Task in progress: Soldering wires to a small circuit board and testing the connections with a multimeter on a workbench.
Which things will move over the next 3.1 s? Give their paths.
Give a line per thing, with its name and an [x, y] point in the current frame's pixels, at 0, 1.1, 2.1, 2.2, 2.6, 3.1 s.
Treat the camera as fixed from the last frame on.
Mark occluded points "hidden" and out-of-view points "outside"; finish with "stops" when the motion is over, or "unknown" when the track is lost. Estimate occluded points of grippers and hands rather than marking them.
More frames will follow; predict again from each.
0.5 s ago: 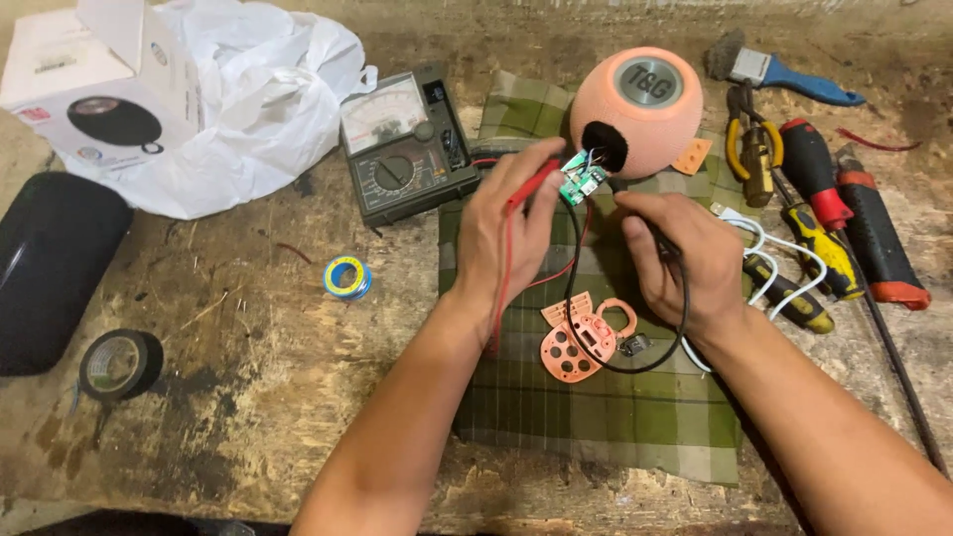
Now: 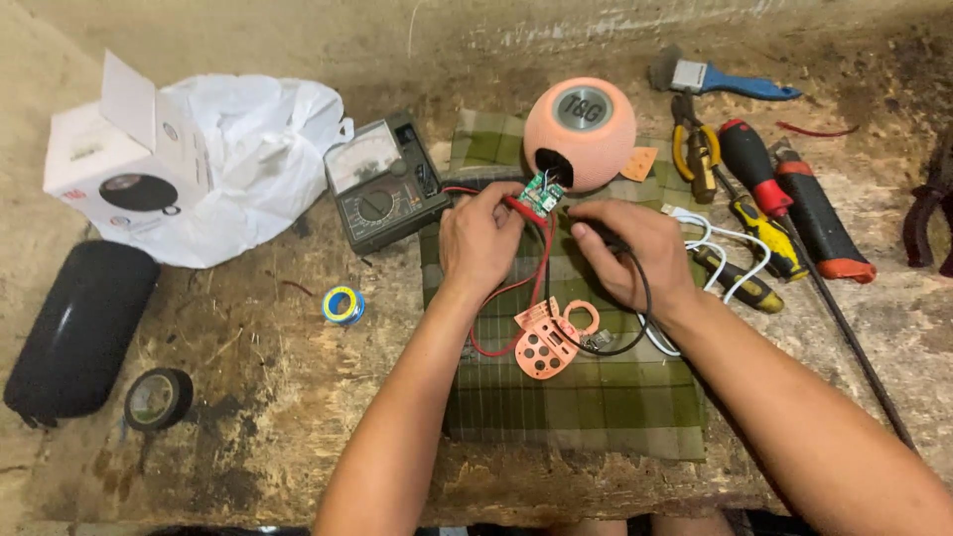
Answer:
red multimeter probe: [524, 210] [535, 226] stops

